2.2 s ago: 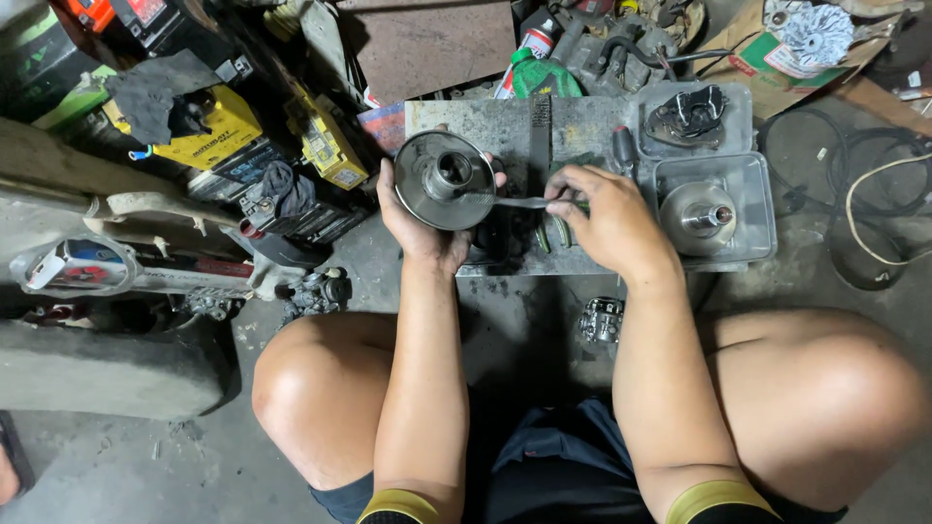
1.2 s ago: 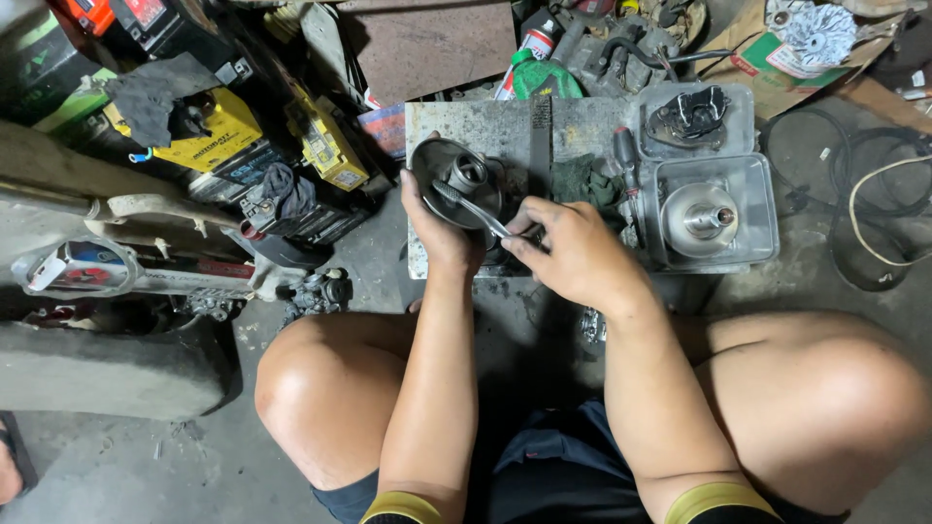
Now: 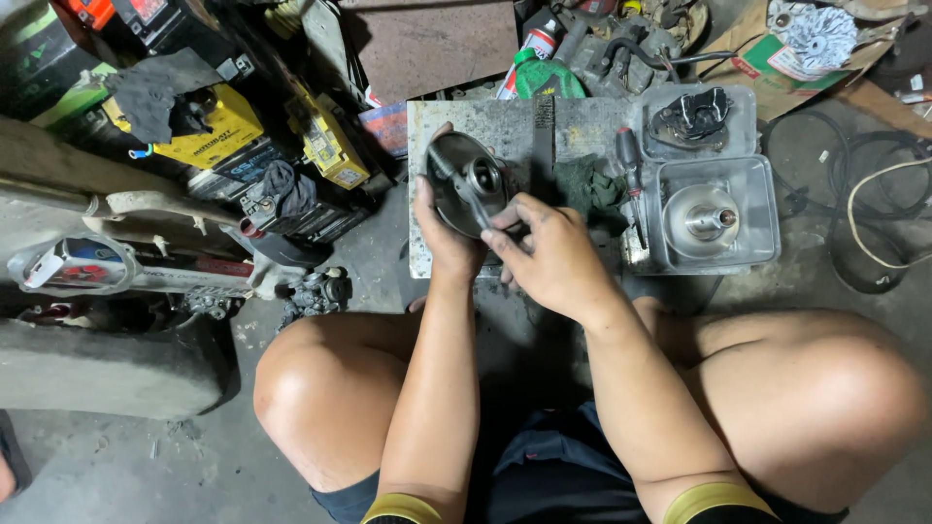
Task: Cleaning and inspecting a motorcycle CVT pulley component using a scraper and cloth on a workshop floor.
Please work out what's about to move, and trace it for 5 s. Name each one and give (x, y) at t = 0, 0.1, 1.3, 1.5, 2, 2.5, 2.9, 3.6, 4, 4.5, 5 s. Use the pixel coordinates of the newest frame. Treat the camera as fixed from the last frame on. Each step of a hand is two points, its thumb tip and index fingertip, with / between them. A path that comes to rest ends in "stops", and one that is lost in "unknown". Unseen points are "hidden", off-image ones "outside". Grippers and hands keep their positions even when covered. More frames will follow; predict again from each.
round metal CVT pulley half with hub: (466, 183) (466, 184) (497, 231) (496, 234) (489, 231) (479, 220) (469, 213) (444, 192) (439, 184) stops
small gray cleaning brush: (473, 199) (479, 191) (545, 202) (545, 197) (557, 201) (542, 211) (545, 195) (513, 200) (501, 204) (492, 218) (507, 186)
left hand: (403, 167)/(460, 136) (406, 161)/(463, 136) (448, 163)/(530, 189) (450, 164)/(535, 205) (456, 166)/(519, 200) (443, 167)/(506, 185) (423, 163)/(500, 163) (402, 161)/(456, 151) (403, 166)/(425, 116) (393, 173)/(405, 108) (387, 170)/(395, 118)
right hand: (496, 239)/(493, 229) (506, 230)/(503, 219) (573, 205)/(574, 196) (570, 200)/(569, 192) (582, 201)/(577, 192) (583, 211)/(575, 204) (571, 200)/(564, 192) (539, 205)/(529, 199) (529, 214)/(518, 207) (524, 231)/(508, 224) (528, 198)/(522, 190)

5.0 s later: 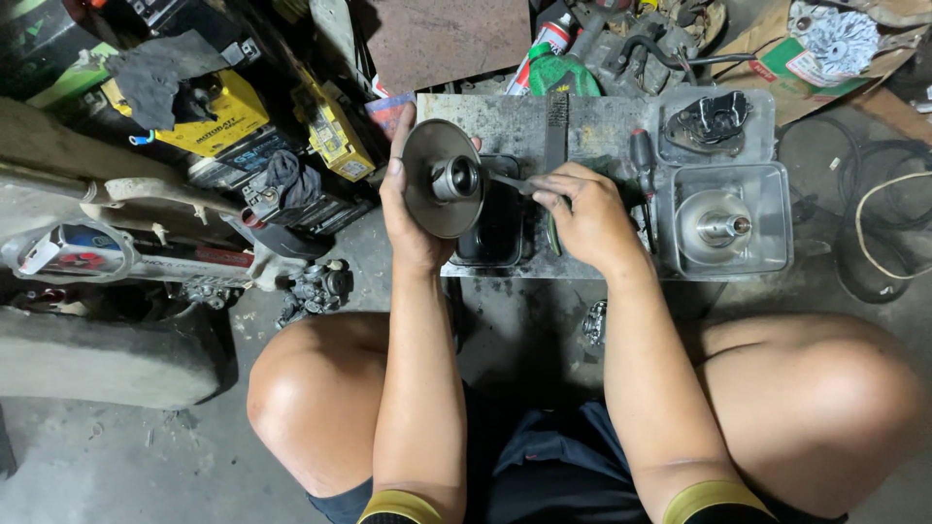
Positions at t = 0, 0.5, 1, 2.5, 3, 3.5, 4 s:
round metal CVT pulley half with hub: (443, 179) (434, 175) (440, 175) (431, 169) (419, 167) (428, 172) (433, 173)
small gray cleaning brush: (514, 183) (501, 212) (511, 199) (515, 197) (524, 187) (484, 186) (489, 189)
left hand: (394, 164)/(403, 109) (379, 167)/(380, 118) (386, 164)/(393, 114) (388, 161)/(398, 126) (356, 167)/(399, 128) (391, 158)/(401, 126) (395, 164)/(394, 126)
right hand: (536, 196)/(529, 188) (522, 228)/(510, 222) (531, 211)/(521, 203) (545, 209)/(542, 204) (553, 201)/(549, 194) (504, 199)/(502, 198) (508, 203)/(504, 205)

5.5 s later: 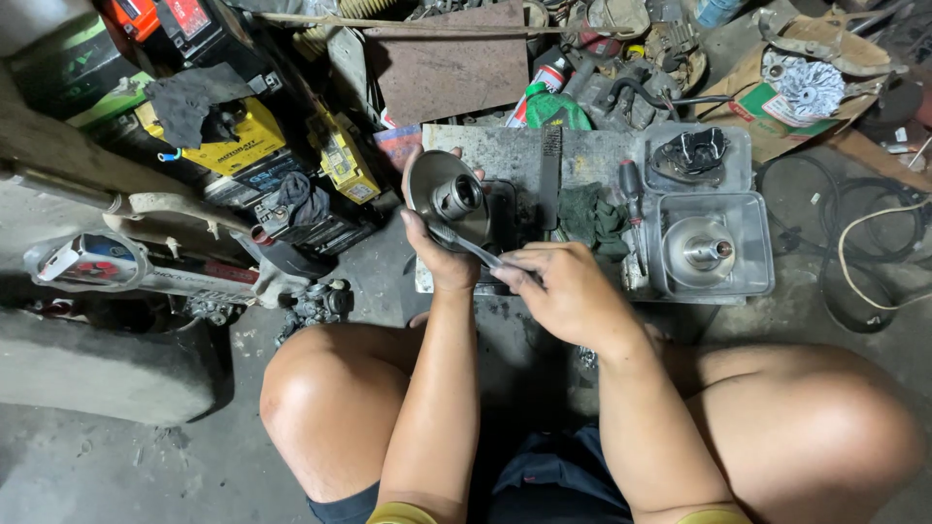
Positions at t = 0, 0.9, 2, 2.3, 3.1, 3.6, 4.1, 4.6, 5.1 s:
round metal CVT pulley half with hub: (447, 198) (440, 200) (441, 202) (453, 202) (478, 216) (463, 215) (480, 218) (484, 211) (476, 208)
small gray cleaning brush: (481, 253) (510, 238) (500, 250) (510, 232) (530, 218) (518, 232) (536, 214) (528, 230) (524, 236)
left hand: (402, 209)/(413, 149) (377, 203)/(410, 149) (377, 197)/(413, 148) (414, 185)/(436, 143) (440, 177)/(487, 167) (423, 173)/(473, 169) (467, 181)/(485, 172) (478, 217)/(492, 156) (471, 236)/(476, 150)
right hand: (505, 269)/(494, 265) (538, 251)/(534, 247) (522, 262)/(518, 261) (533, 246)/(529, 242) (535, 221)/(531, 217) (533, 243)/(523, 251) (541, 221)/(537, 214) (543, 236)/(532, 236) (546, 245)/(537, 241)

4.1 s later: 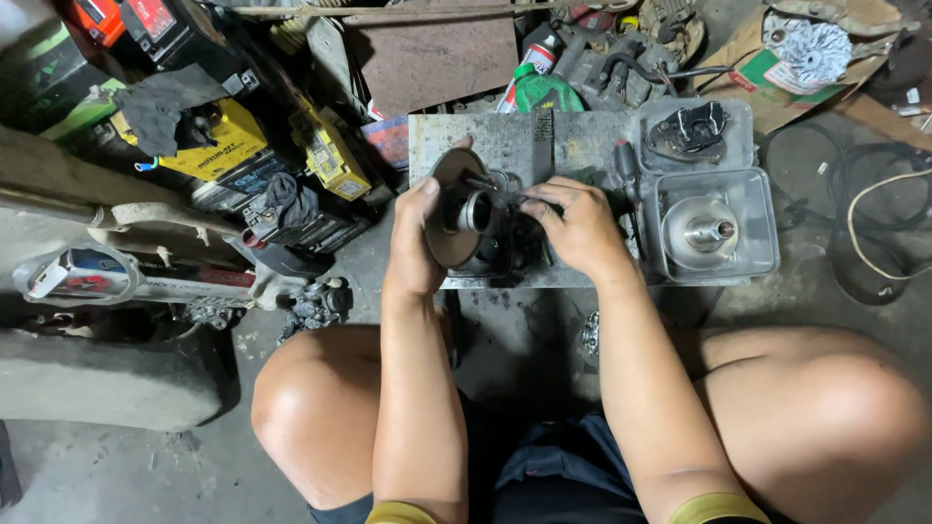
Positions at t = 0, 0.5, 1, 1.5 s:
small gray cleaning brush: (523, 199) (516, 216) (512, 222) (504, 243)
left hand: (439, 171)/(462, 159) (453, 208)/(466, 142) (447, 229)/(449, 137) (443, 225)/(441, 133)
right hand: (528, 206)/(523, 199) (531, 221)/(520, 222) (535, 230)/(526, 227) (525, 251)/(516, 260)

